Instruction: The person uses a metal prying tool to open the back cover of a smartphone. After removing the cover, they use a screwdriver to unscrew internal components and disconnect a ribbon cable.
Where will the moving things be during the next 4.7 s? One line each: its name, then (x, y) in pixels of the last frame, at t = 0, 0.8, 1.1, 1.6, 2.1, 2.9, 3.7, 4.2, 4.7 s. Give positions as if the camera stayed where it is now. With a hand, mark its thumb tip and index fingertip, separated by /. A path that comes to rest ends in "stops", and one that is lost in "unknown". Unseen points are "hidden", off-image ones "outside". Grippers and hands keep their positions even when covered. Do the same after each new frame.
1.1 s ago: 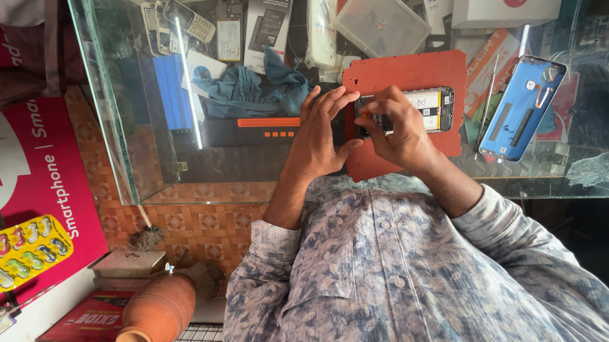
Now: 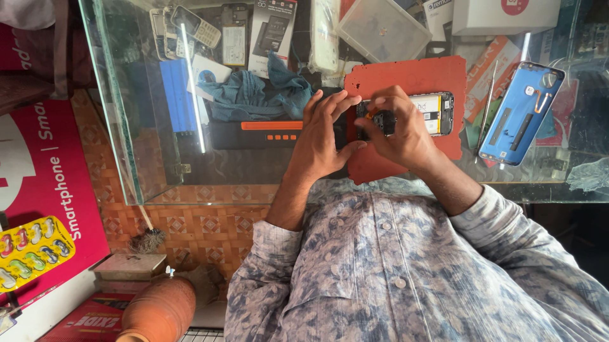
small orange-handled screwdriver: (370, 113) (353, 167) (350, 172) (355, 173) (356, 179) (365, 148) (370, 134) (366, 140) (369, 149)
left hand: (367, 145)/(347, 96) (357, 142)/(345, 95) (349, 136)/(348, 99) (341, 128)/(345, 97) (347, 129)/(347, 97) (363, 138)/(350, 98) stops
right hand: (362, 122)/(376, 99) (367, 148)/(348, 134) (370, 179)/(349, 171) (366, 182)/(350, 173) (367, 177)/(360, 175) (362, 154)/(367, 153) (358, 143)/(366, 128) (361, 153)/(371, 139) (368, 149)/(370, 138)

